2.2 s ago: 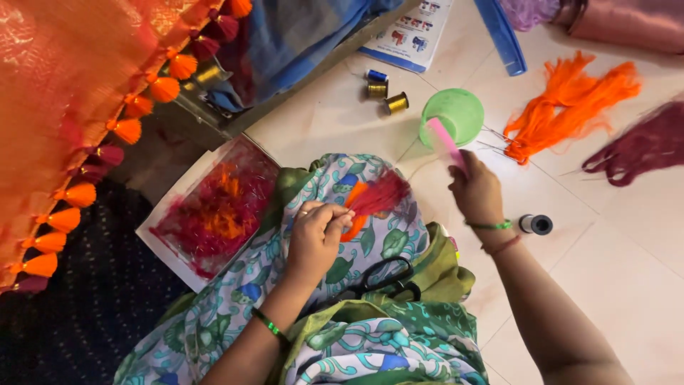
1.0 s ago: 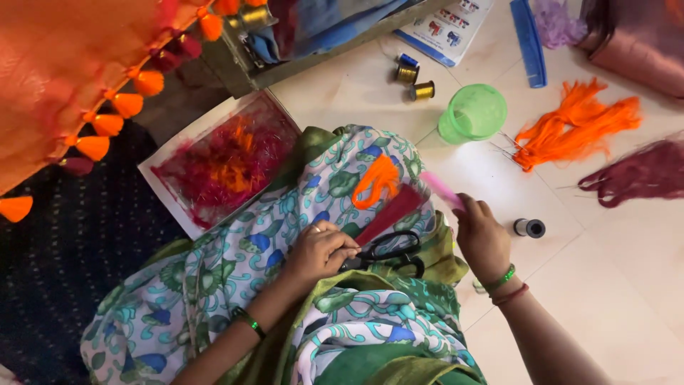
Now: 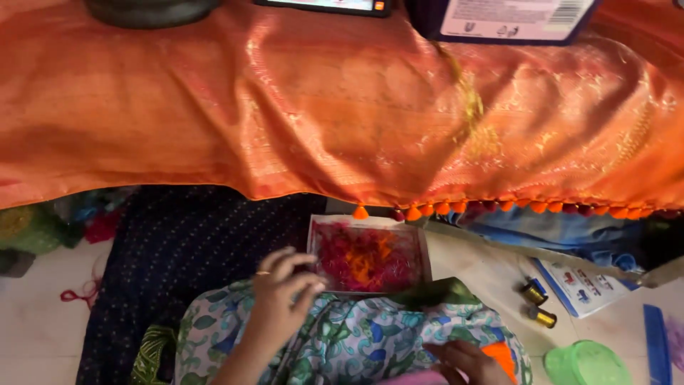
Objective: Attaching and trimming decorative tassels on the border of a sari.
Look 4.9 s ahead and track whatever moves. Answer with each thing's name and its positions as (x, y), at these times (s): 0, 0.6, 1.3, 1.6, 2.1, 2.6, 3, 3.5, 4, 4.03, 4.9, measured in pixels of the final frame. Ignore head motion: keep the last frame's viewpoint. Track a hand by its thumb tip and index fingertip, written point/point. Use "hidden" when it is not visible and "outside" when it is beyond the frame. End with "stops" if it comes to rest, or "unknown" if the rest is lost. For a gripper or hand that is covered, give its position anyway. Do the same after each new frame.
maroon thread bundle with needle: (397, 323) (371, 315) (424, 289) (391, 260) (390, 271) (385, 272) (363, 267) (369, 257) (384, 252) (384, 252) (436, 235)
orange silk sari with tassels: (342, 118) (342, 118) (342, 118) (354, 160) (354, 166) (347, 164) (345, 160) (340, 145) (342, 143) (343, 143) (354, 152)
left hand: (316, 282)/(316, 279) (375, 336)/(374, 339) (355, 248)/(355, 220) (340, 217)/(358, 228) (378, 247)/(382, 240) (374, 248)/(379, 245) (367, 232)/(378, 245) (376, 234)/(387, 237) (376, 229)/(390, 234) (376, 229)/(391, 236) (375, 254)/(378, 247)

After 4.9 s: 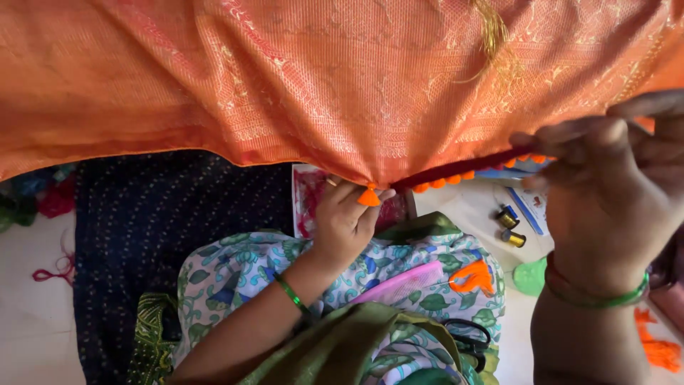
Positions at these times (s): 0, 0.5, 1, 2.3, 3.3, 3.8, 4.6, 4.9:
pink comb: (398, 284) (398, 284) (398, 284) (398, 271) (453, 199) (438, 211) (391, 314) (391, 314)
maroon thread bundle with needle: (454, 169) (377, 200) (374, 206) (382, 204) (381, 202) (371, 198) (384, 202) (389, 207)
orange silk sari with tassels: (342, 83) (346, 82) (342, 70) (324, 81) (328, 71) (320, 75) (333, 65) (335, 71)
left hand: (382, 193)/(385, 186) (373, 186)/(385, 185) (363, 189)/(367, 188) (385, 176)/(389, 170) (378, 173)/(380, 165) (376, 171)/(379, 159) (382, 191)/(390, 197) (381, 194)/(378, 179)
right hand: (609, 123)/(604, 131) (380, 264)/(371, 257) (378, 162)/(374, 149) (394, 278)/(376, 269) (424, 209)/(399, 190) (412, 221)/(387, 196) (402, 194)/(397, 180) (396, 170)/(390, 164)

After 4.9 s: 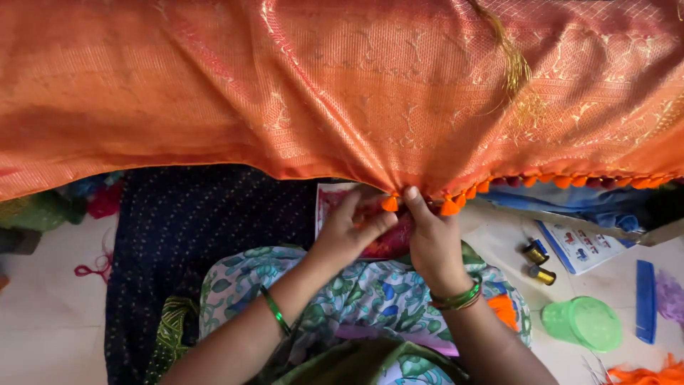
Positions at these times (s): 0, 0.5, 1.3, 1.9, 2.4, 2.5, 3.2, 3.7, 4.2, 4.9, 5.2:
maroon thread bundle with needle: (400, 227) (394, 228) (394, 227) (386, 235) (392, 222) (393, 221) (389, 220) (387, 218) (393, 211) stops
orange silk sari with tassels: (353, 92) (349, 96) (360, 100) (367, 103) (384, 100) (386, 100) (358, 97) (348, 93) (346, 86) (360, 100) (356, 103)
gold thread strand: hidden hidden hidden hidden hidden hidden hidden (504, 126) (383, 220) (378, 228) (373, 218)
left hand: (392, 213)/(390, 198) (398, 202)/(402, 202) (400, 203)/(396, 193) (394, 209)/(391, 204) (389, 208)/(394, 210) (388, 208)/(393, 209) (385, 205)/(389, 208) (385, 202)/(389, 205) (384, 192)/(394, 197) (385, 190)/(393, 195) (381, 197)/(391, 203)
right hand: (409, 190)/(403, 184) (408, 205)/(410, 182) (411, 196)/(395, 184) (396, 214)/(375, 223) (439, 217)/(441, 217) (501, 185)/(498, 189) (538, 89)/(540, 81) (534, 116)/(530, 123) (408, 251)/(406, 244) (483, 232)/(482, 224) (385, 242)/(369, 208)

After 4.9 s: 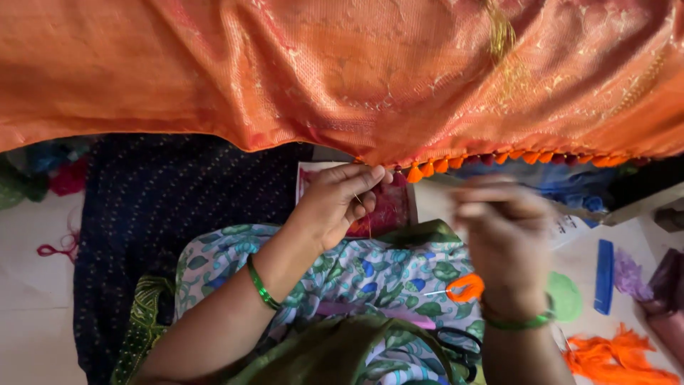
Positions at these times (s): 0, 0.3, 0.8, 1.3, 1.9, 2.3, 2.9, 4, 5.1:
maroon thread bundle with needle: (385, 192) (382, 192) (376, 190) (386, 204) (363, 193) (368, 195) (375, 202) hidden (381, 205)
orange silk sari with tassels: (347, 75) (344, 78) (342, 78) (339, 74) (323, 80) (329, 85) (351, 86) (375, 82) (349, 85)
gold thread strand: (364, 209) (359, 198) (366, 198) (398, 183) (361, 166) (373, 174) (380, 181) (358, 167) (385, 183)
left hand: (372, 171)/(380, 176) (368, 177)/(378, 183) (373, 170)/(381, 179) (390, 193)/(388, 197) (362, 174)/(362, 165) (367, 183)/(368, 184) (370, 181)/(375, 183) stops
right hand: (469, 212)/(469, 204) (371, 223)/(356, 187) (370, 227)/(376, 206) (413, 162)/(410, 159) (363, 150)/(361, 144) (378, 156)/(378, 149) (389, 186)/(394, 167) (374, 160)/(362, 151) (399, 187)/(398, 179)

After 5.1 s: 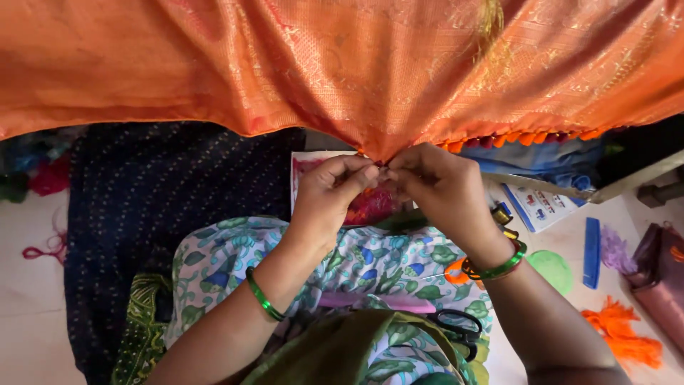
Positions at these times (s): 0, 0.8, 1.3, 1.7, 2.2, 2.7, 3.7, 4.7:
orange silk sari with tassels: (342, 70) (349, 70) (345, 74) (353, 48) (336, 50) (326, 50) (336, 71) (332, 72)
gold thread strand: (383, 170) (386, 169) (376, 169) (365, 159) (381, 171) (377, 171) (368, 163) (369, 163)
left hand: (369, 171)/(373, 169) (371, 171)/(374, 169) (369, 173)/(364, 171) (367, 172)/(377, 161) (376, 173)/(372, 170) (379, 179)/(368, 175) (363, 172)/(357, 172) (354, 157)/(352, 158)
right hand: (396, 174)/(396, 166) (401, 184)/(397, 169) (402, 171)/(384, 163) (374, 140)/(376, 137) (390, 165)/(392, 164) (386, 163)/(383, 167) (381, 165)/(379, 169) (378, 167)/(378, 170)

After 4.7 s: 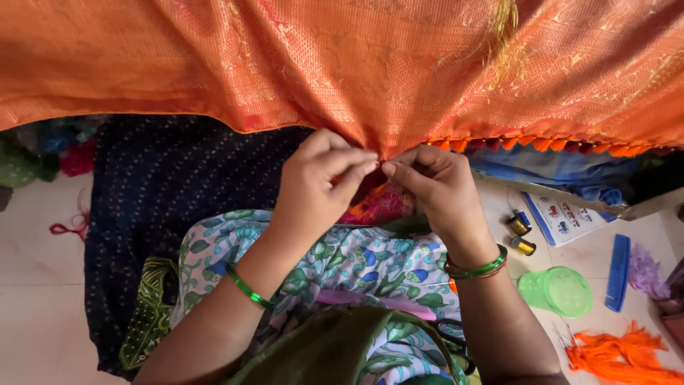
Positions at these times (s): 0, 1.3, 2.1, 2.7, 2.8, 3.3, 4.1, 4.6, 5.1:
orange silk sari with tassels: (347, 68) (333, 52) (321, 51) (337, 65) (335, 65) (343, 69) (362, 60) (337, 49) (333, 48)
gold thread strand: (381, 164) (390, 169) (389, 169) (395, 176) (387, 175) (387, 178) (392, 171) (383, 168) (378, 155)
left hand: (364, 157)/(363, 157) (387, 184)/(389, 175) (377, 178)/(379, 169) (387, 186)/(385, 179) (380, 183)/(381, 177) (381, 186)/(379, 183) (387, 193)/(382, 181) (370, 172)/(365, 166) (361, 154)/(362, 158)
right hand: (389, 168)/(390, 171) (413, 179)/(403, 166) (400, 174)/(399, 161) (409, 170)/(411, 162) (397, 183)/(399, 171) (407, 180)/(405, 169) (401, 179)/(404, 173) (413, 178)/(401, 164) (411, 176)/(395, 160)

